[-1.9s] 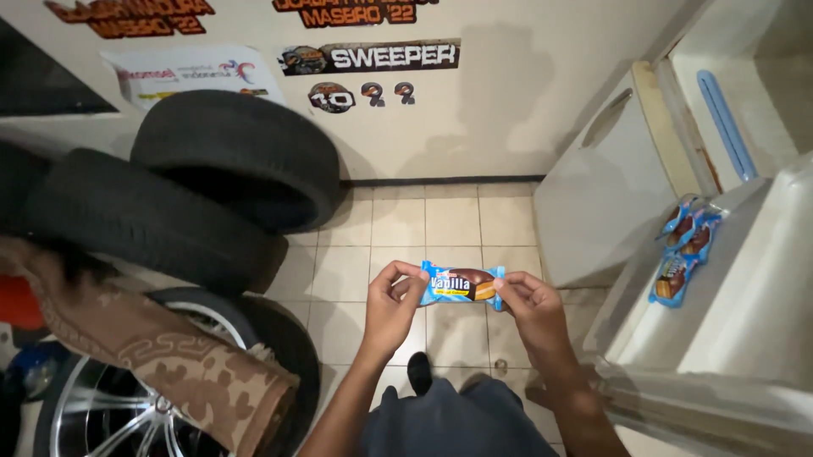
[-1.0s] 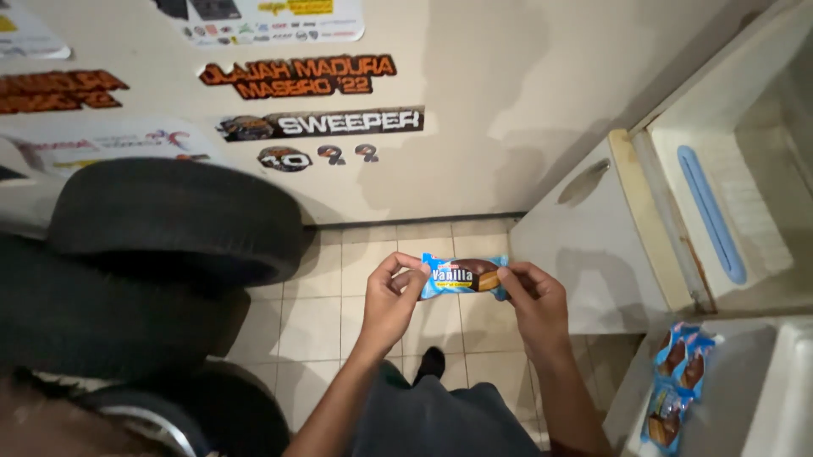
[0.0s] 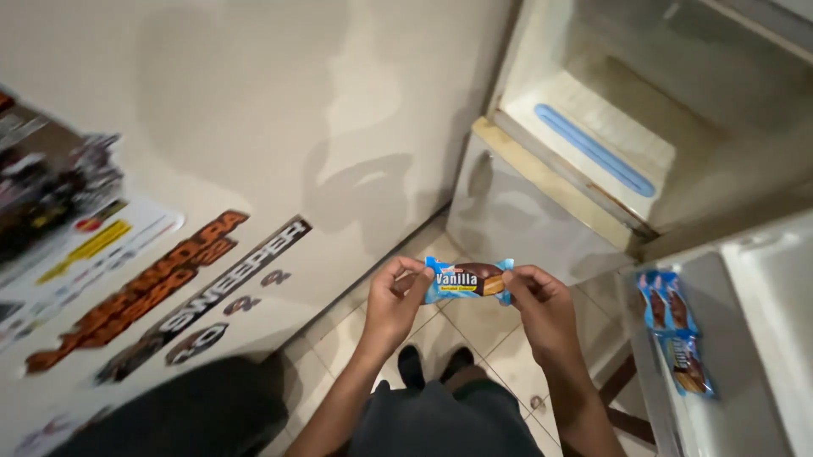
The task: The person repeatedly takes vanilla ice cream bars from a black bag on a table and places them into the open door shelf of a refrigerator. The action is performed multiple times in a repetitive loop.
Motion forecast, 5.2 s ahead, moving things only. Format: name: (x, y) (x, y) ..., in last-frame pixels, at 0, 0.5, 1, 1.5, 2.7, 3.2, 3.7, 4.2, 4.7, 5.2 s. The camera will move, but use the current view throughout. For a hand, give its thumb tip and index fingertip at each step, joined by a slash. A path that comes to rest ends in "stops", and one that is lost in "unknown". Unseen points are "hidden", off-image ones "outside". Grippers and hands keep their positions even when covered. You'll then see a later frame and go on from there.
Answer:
blue vanilla ice cream bar: (467, 279) (545, 217) (626, 213) (661, 220) (780, 434) (807, 410) outside (811, 401) (782, 394) (771, 392)
left hand: (432, 274)/(429, 274) (513, 200)/(508, 204) (595, 190)/(589, 191) (641, 188)/(631, 192) (758, 383)/(745, 378) (792, 369)/outside outside (777, 361)/(792, 364) (746, 358)/(748, 358) (732, 362)/(754, 362)
right hand: (506, 274)/(503, 276) (583, 224)/(578, 227) (662, 228)/(657, 232) (691, 251)/(685, 253) outside (808, 454)/outside outside (810, 432)/outside (792, 425)/(810, 428) (785, 422)/(797, 426)

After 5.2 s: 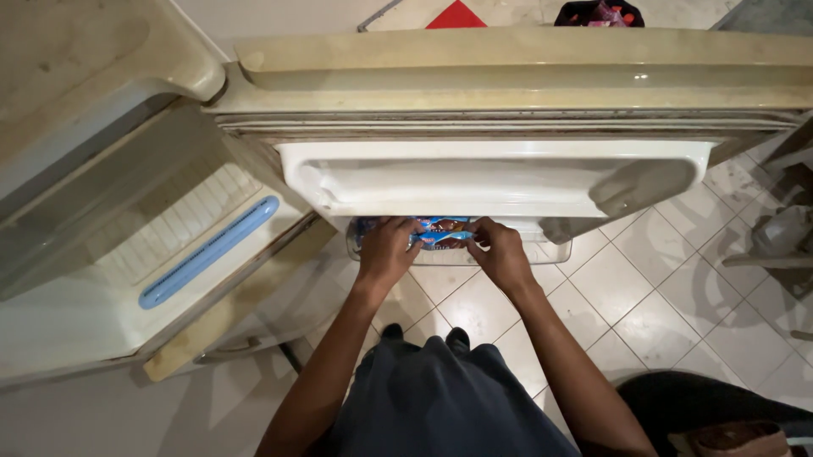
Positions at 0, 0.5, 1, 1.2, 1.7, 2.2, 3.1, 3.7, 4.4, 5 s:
left hand: (420, 245)/(421, 230) (421, 241)/(417, 225) (421, 242)/(421, 225) (416, 240)/(417, 232) (423, 243)/(423, 233) (420, 240)/(421, 230) (437, 280)/(429, 261) (444, 315)/(436, 289) (478, 350)/(490, 323) (590, 437)/(607, 413)
right hand: (467, 242)/(471, 232) (463, 246)/(471, 227) (462, 248)/(472, 235) (463, 248)/(473, 233) (461, 244)/(470, 229) (465, 242)/(471, 229) (485, 270)/(490, 249) (496, 313)/(505, 279) (515, 368)/(538, 338) outside

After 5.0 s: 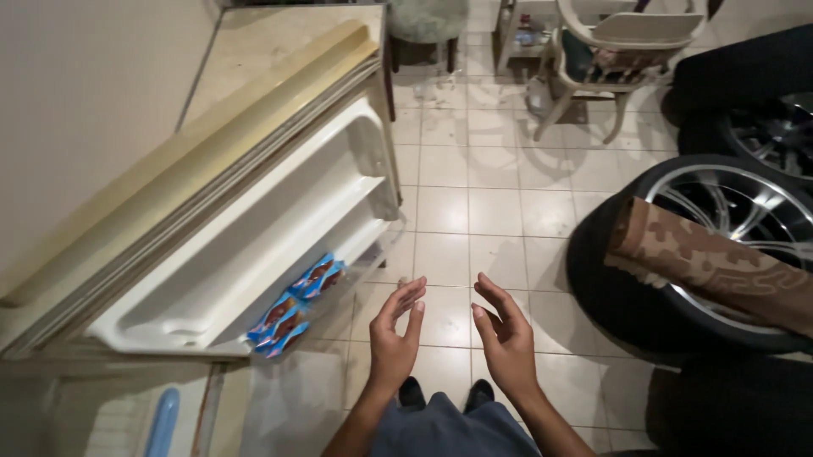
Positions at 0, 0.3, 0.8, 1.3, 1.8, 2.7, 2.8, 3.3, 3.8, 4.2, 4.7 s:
left hand: (423, 308)/(421, 284) (499, 303)/(496, 280) (541, 282)/(538, 259) (520, 221)/(521, 200) (536, 142)/(536, 126) outside outside outside outside outside outside
right hand: (474, 313)/(478, 283) (547, 309)/(549, 277) (587, 287)/(586, 260) (566, 230)/(567, 208) (583, 147)/(585, 128) outside outside outside outside outside outside

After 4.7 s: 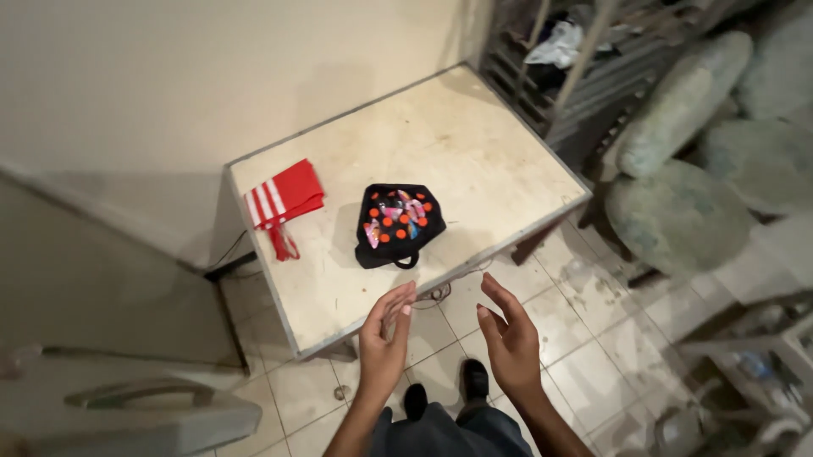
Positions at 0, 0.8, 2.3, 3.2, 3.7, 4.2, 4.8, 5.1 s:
blue vanilla ice cream bar: (413, 230) (413, 230) (413, 230) (374, 225) (377, 220) (377, 216) (365, 198) (369, 203)
left hand: (409, 311)/(410, 287) (412, 250)/(404, 231) (332, 178)/(329, 172) (351, 209)/(352, 206) (352, 209)/(352, 206) (352, 209)/(350, 208) (332, 183)/(331, 186) (329, 181)/(330, 185)
right hand: (480, 315)/(485, 285) (462, 238)/(453, 214) (362, 172)/(358, 164) (362, 205)/(365, 205) (366, 203)/(369, 203) (369, 197)/(375, 194) (370, 163)/(370, 161) (373, 163)/(370, 158)

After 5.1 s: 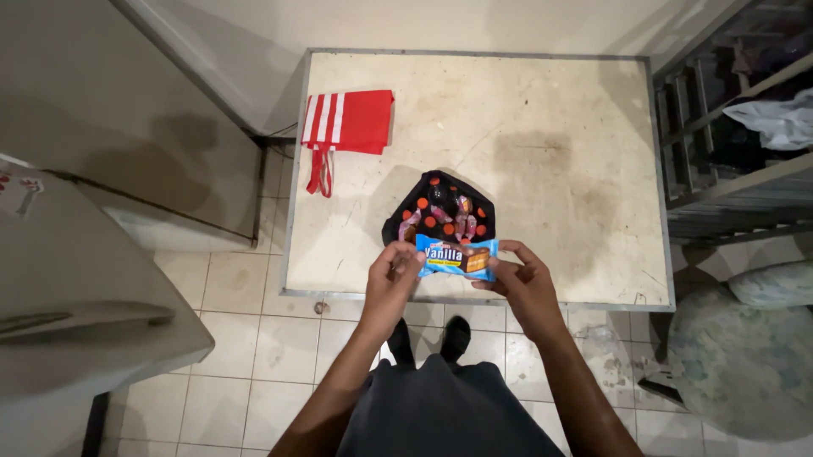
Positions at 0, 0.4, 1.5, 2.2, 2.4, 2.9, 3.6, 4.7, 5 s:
blue vanilla ice cream bar: (456, 258) (460, 268) (455, 298) (360, 413) outside outside outside outside outside
left hand: (422, 257)/(420, 255) (422, 266)/(420, 267) (414, 311)/(414, 311) (330, 445)/(332, 455) outside outside outside outside outside
right hand: (494, 264)/(493, 249) (498, 263)/(499, 266) (497, 283)/(489, 279) (396, 383)/(386, 364) (349, 455)/(342, 434) outside outside outside outside

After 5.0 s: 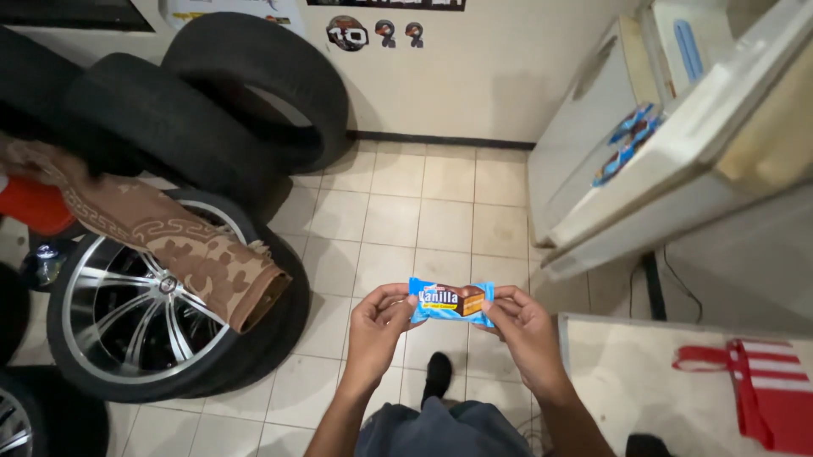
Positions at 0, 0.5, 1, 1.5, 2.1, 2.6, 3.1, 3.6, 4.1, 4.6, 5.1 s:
blue vanilla ice cream bar: (451, 300) (427, 145) (415, 39) outside outside outside outside outside outside outside outside
left hand: (413, 302)/(414, 292) (394, 143)/(396, 139) (385, 34)/(387, 34) outside outside outside outside outside outside outside outside
right hand: (487, 307)/(483, 300) (458, 149)/(456, 144) (442, 42)/(441, 44) outside outside outside outside outside outside outside outside

